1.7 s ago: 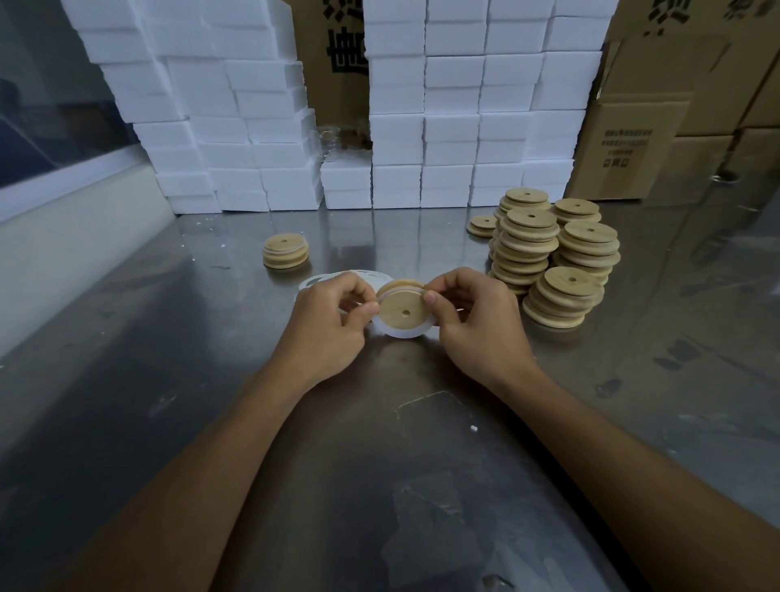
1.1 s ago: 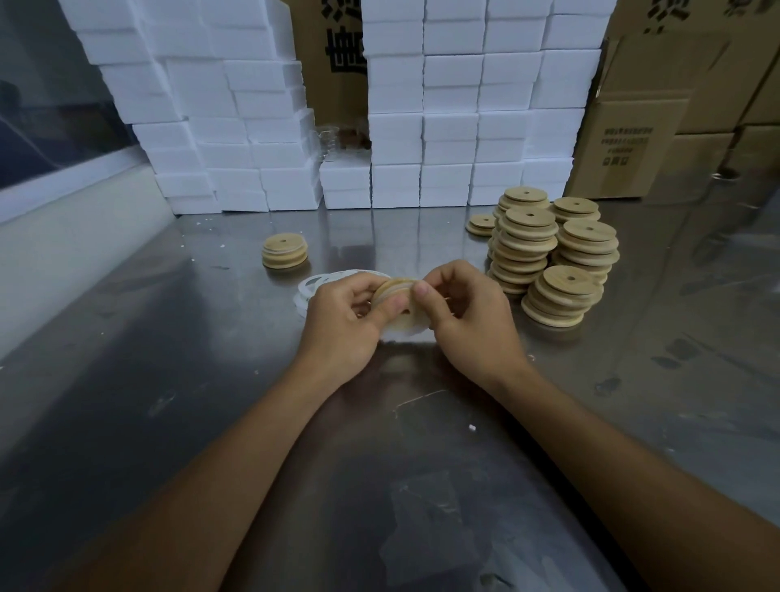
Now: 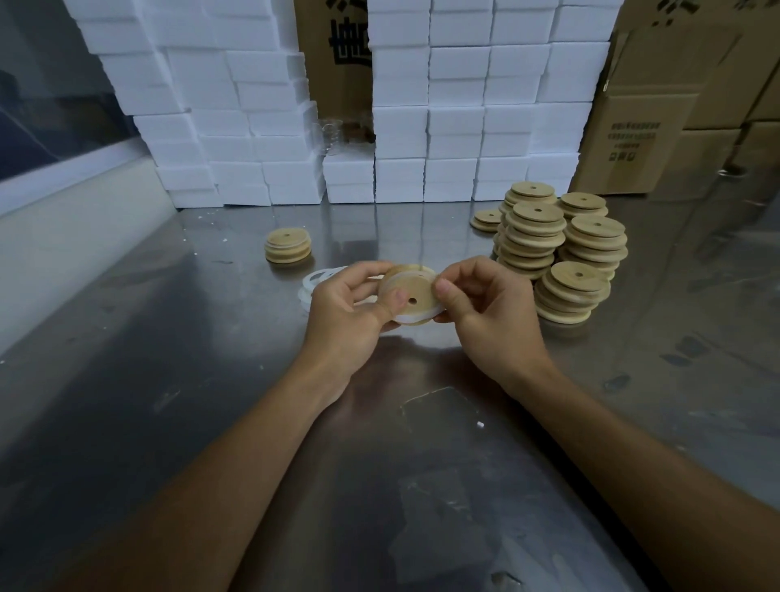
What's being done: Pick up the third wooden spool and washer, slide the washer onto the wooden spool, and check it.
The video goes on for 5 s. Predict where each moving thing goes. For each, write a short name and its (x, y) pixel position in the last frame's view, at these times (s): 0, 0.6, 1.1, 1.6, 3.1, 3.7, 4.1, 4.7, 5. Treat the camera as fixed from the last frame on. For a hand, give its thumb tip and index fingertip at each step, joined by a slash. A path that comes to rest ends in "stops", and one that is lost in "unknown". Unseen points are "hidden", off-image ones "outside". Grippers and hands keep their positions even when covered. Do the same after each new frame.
round wooden spool: (411, 295) (421, 296) (418, 295) (423, 295) (402, 300) (398, 296) (416, 304) (418, 291) (425, 279)
translucent white ring washer: (411, 298) (421, 299) (418, 300) (422, 299) (402, 302) (398, 298) (416, 306) (418, 293) (425, 279)
left hand: (404, 294)/(402, 268) (407, 282)/(410, 273) (393, 289)/(392, 291) (396, 294)/(390, 291) (387, 286)/(387, 285) (377, 282)/(374, 283) (393, 286)/(395, 287) (384, 284)/(391, 291) (392, 289)/(395, 300)
right hand: (437, 284)/(439, 287) (441, 280)/(438, 282) (445, 284)/(444, 288) (449, 285)/(446, 287) (422, 279)/(421, 283) (424, 282)/(425, 287) (435, 281)/(433, 283) (428, 284)/(437, 272) (436, 274)/(446, 263)

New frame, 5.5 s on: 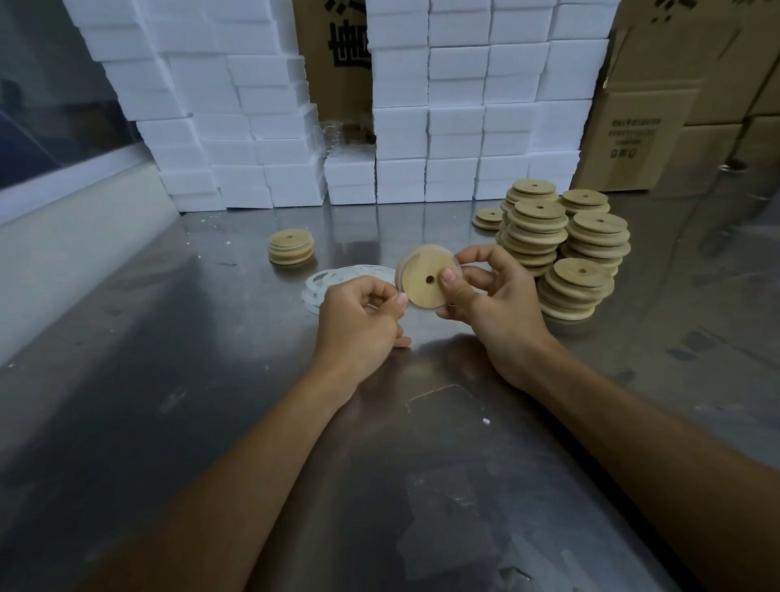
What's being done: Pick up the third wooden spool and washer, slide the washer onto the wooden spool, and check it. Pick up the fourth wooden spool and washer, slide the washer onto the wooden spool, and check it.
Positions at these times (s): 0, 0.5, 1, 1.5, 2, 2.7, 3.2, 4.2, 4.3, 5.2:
round wooden spool: (429, 277) (404, 272) (292, 229) stops
translucent white ring washer: (429, 277) (404, 272) (292, 229) stops
round wooden spool: (581, 276) (581, 276) (581, 276) (581, 276) (581, 276) (581, 276) (562, 267) (522, 247) (502, 244) (447, 291)
translucent white ring washer: hidden hidden hidden hidden hidden hidden hidden (379, 292) (382, 303) (427, 283)
left hand: (399, 295)/(403, 303) (367, 277)/(374, 285) (283, 245)/(287, 249) (279, 244)/(275, 242) (287, 242)/(281, 238) (309, 262)/(313, 269) (378, 298)/(370, 293) (354, 267)/(358, 277) (351, 264)/(359, 272) (398, 282)/(405, 279)
right hand: (442, 273)/(454, 265) (433, 274)/(444, 272) (431, 279)/(436, 282) (429, 281)/(432, 285) (429, 282)/(432, 286) (434, 276)/(437, 281) (512, 263)/(517, 257) (518, 257)/(519, 230) (487, 245)/(490, 218) (453, 260)/(435, 272)

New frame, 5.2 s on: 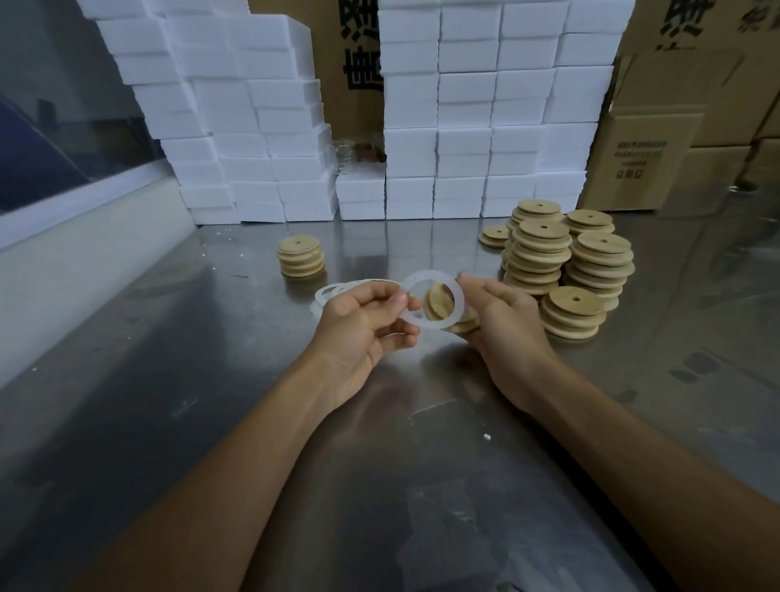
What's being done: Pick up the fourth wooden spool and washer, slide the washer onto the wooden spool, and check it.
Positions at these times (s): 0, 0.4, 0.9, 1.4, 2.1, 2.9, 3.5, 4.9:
round wooden spool: (451, 308) (432, 317) (429, 307) (429, 315) (422, 316) (409, 308) (408, 305) (417, 324)
translucent white ring washer: (431, 299) (432, 317) (429, 309) (428, 315) (421, 316) (409, 311) (409, 306) (417, 323)
left hand: (404, 298)/(411, 295) (418, 301)/(412, 312) (408, 292)/(402, 299) (402, 296)/(403, 304) (390, 308)/(388, 321) (404, 299)/(406, 303) (413, 307)/(406, 306) (426, 323)/(427, 321)
right hand: (458, 277)/(440, 289) (443, 283)/(432, 297) (441, 284)/(438, 285) (444, 285)/(444, 291) (447, 306)/(443, 308) (438, 299)/(438, 307) (443, 302)/(441, 306) (438, 295)/(433, 309)

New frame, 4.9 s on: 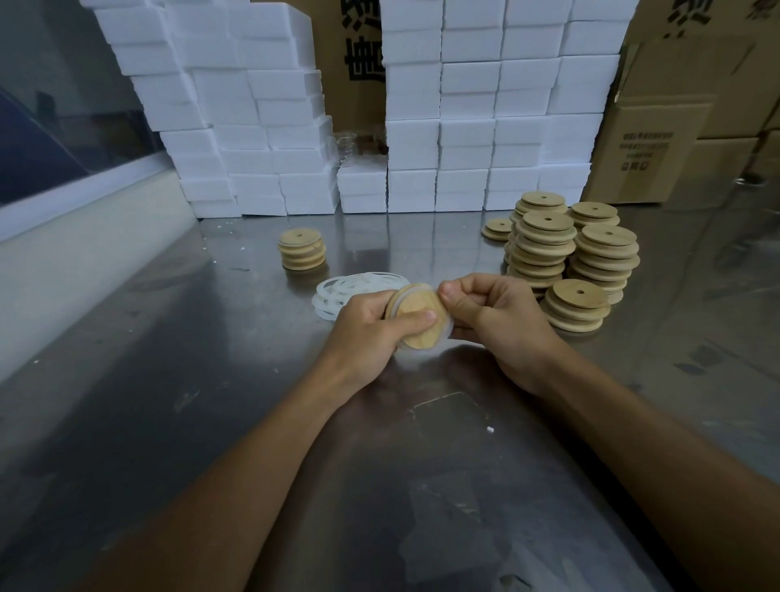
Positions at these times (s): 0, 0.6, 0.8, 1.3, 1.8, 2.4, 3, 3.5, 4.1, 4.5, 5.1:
round wooden spool: (419, 316) (412, 323) (415, 316) (414, 314) (411, 308) (426, 296) (428, 285) (423, 273) (305, 240) (293, 224) (299, 226)
translucent white ring washer: (419, 316) (412, 323) (415, 316) (415, 315) (412, 309) (426, 297) (428, 286) (423, 273) (305, 241) (293, 225) (299, 227)
left hand: (428, 316)/(430, 314) (445, 333)/(433, 336) (451, 322)/(429, 337) (441, 315)/(436, 315) (443, 304)/(437, 310) (416, 296)/(411, 259) (401, 289)/(405, 306) (398, 290)/(406, 301) (300, 266)/(306, 271) (287, 241)/(291, 245) (284, 237)/(286, 241)
right hand: (441, 288)/(436, 302) (420, 294)/(422, 300) (426, 288)/(432, 301) (439, 285)/(438, 307) (437, 284)/(432, 304) (442, 285)/(443, 289) (453, 272)/(455, 277) (444, 273)/(448, 287) (443, 289)/(443, 297) (438, 291)/(440, 301) (434, 290)/(436, 300)

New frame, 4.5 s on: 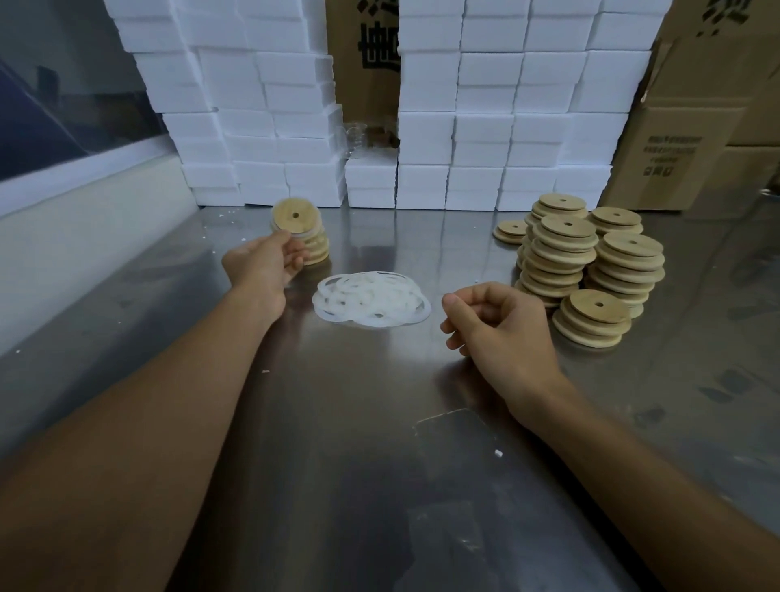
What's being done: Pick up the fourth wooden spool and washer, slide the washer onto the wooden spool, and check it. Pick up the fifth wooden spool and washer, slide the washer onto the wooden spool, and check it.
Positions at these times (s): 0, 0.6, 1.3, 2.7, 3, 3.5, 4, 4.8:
round wooden spool: (598, 310) (598, 310) (598, 310) hidden hidden (481, 313) (477, 327) (461, 315)
translucent white ring washer: hidden hidden hidden hidden hidden (401, 313) (391, 280) (444, 314)
left hand: (289, 234)/(293, 239) (286, 230)/(289, 235) (330, 225)/(290, 204) (362, 296)/(337, 286) (392, 318)/(390, 289) (394, 308)/(397, 307) (365, 270)/(378, 278) (433, 291)/(434, 291)
right hand: (448, 297)/(449, 307) (443, 296)/(445, 306) (443, 296)/(445, 307) (557, 306)/(559, 299) (536, 306)/(544, 293) (452, 305)/(464, 285) (444, 328)/(469, 297) (481, 272)/(454, 283)

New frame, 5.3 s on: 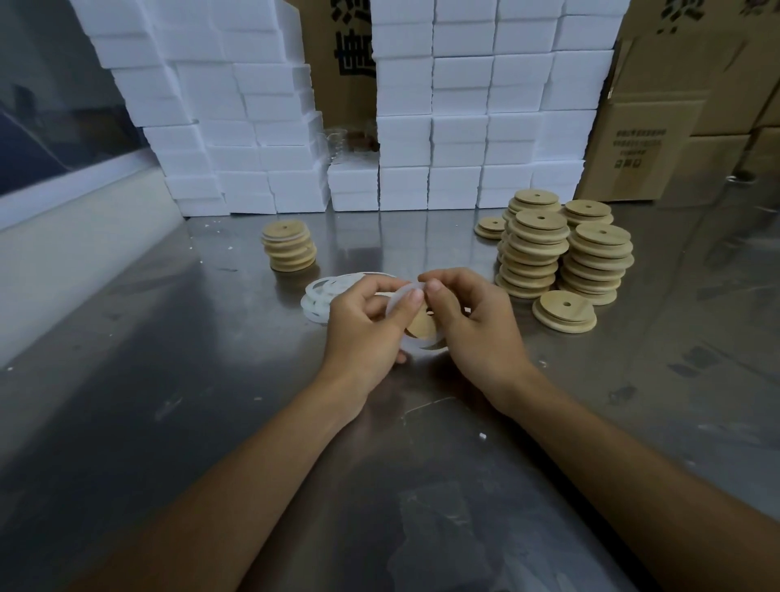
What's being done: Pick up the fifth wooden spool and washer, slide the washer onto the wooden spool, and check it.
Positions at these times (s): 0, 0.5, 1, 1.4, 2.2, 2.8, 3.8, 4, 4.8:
round wooden spool: (423, 320) (415, 318) (412, 317) (409, 317) (405, 317) (402, 317) (405, 305) (413, 315) (403, 300)
translucent white ring washer: (418, 316) (415, 315) (412, 315) (409, 316) (405, 321) (401, 322) (404, 302) (412, 310) (404, 298)
left hand: (416, 291)/(411, 289) (402, 289)/(403, 292) (391, 294)/(396, 292) (385, 296)/(388, 291) (383, 300)/(385, 299) (373, 305)/(376, 307) (397, 284)/(409, 288) (414, 288)/(401, 317) (383, 264)/(388, 306)
right hand: (431, 284)/(418, 283) (429, 283)/(432, 292) (426, 290)/(430, 299) (426, 296)/(431, 303) (429, 301)/(433, 305) (425, 306)/(427, 308) (431, 286)/(432, 295) (433, 292)/(433, 296) (427, 282)/(422, 291)

